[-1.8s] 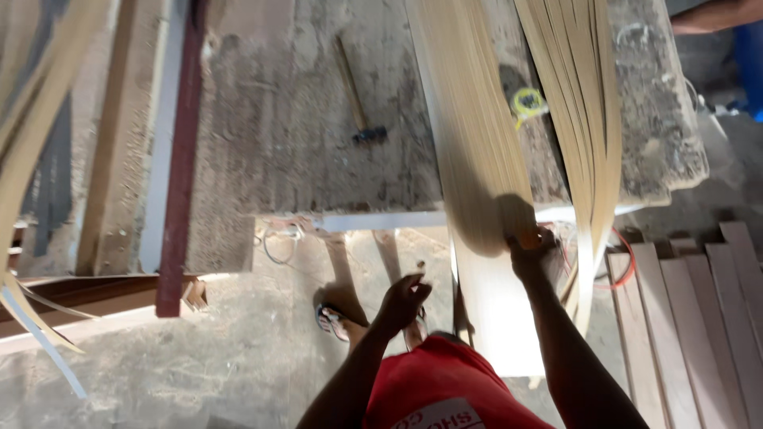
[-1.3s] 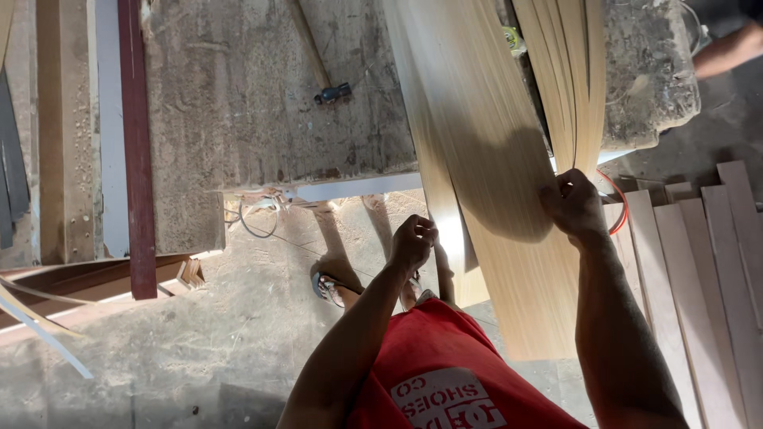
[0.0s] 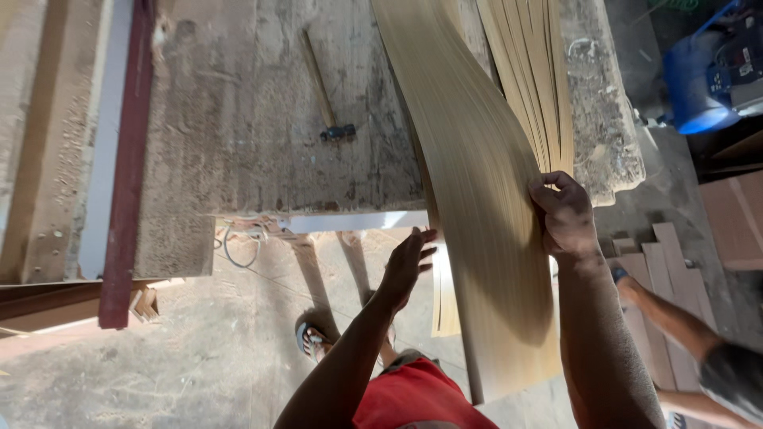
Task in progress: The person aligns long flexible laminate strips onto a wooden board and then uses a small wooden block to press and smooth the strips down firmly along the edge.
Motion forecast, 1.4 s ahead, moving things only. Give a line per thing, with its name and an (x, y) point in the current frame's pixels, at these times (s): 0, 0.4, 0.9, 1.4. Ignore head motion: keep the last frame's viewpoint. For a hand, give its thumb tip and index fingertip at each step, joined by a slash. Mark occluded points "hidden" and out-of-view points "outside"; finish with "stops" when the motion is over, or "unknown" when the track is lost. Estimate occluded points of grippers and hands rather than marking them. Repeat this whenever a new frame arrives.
wide wood-grain laminate sheet: (483, 191) (381, 171) (279, 181) (196, 262)
left hand: (418, 225)/(433, 230) (317, 218)/(313, 193) unknown
right hand: (535, 185)/(534, 182) (440, 146)/(448, 131) (315, 169)/(319, 175) (227, 314)/(226, 322)

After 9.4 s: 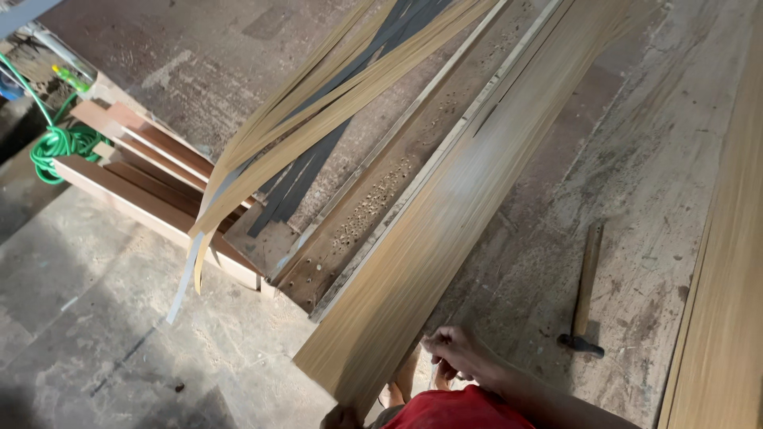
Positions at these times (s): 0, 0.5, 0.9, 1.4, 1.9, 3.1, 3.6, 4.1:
wide wood-grain laminate sheet: (459, 197) (494, 156) (519, 123) (545, 88) (563, 87) (570, 99) stops
narrow wood-grain laminate strip: hidden hidden hidden hidden (589, 12) (567, 29) (558, 27) outside
left hand: (349, 411)/(351, 423) (415, 295)/(423, 301) (430, 260)/(433, 278) (322, 243)/(332, 256) outside (521, 76)/(517, 66) (519, 72)/(512, 60) outside
right hand: (421, 339)/(431, 356) (432, 303)/(441, 320) (473, 245)/(467, 256) (515, 178)/(512, 182) (546, 165)/(542, 178) (557, 169)/(553, 174) (559, 167)/(555, 171) (557, 169)/(551, 176)

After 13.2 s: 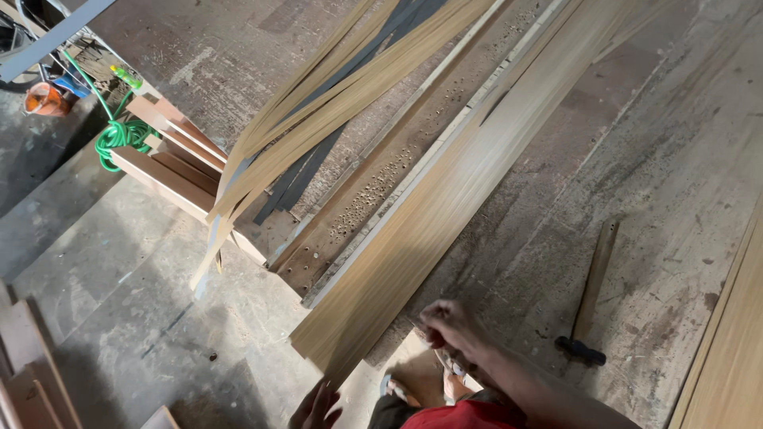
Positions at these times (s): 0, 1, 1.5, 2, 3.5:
wide wood-grain laminate sheet: (459, 185) (534, 95) (555, 69) (570, 65) (594, 70)
left hand: (322, 388)/(327, 378) (457, 236)/(458, 229) (359, 224)/(368, 224) outside outside
right hand: (424, 316)/(422, 321) (468, 223)/(464, 232) (508, 164)/(506, 173) (542, 142)/(540, 151) (566, 159)/(561, 165)

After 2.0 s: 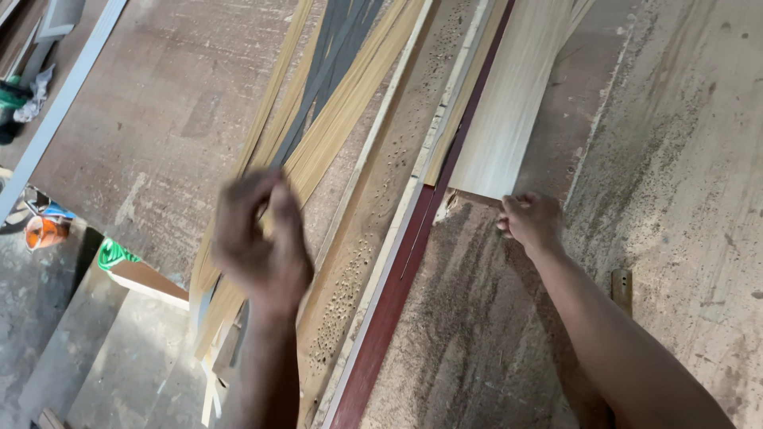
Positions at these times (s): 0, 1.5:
wide wood-grain laminate sheet: (510, 101) (542, 93)
narrow wood-grain laminate strip: (465, 95) (281, 55)
left hand: (282, 185)/(286, 175) (323, 36)/outside
right hand: (508, 196)/(509, 204) (542, 205)/(539, 212)

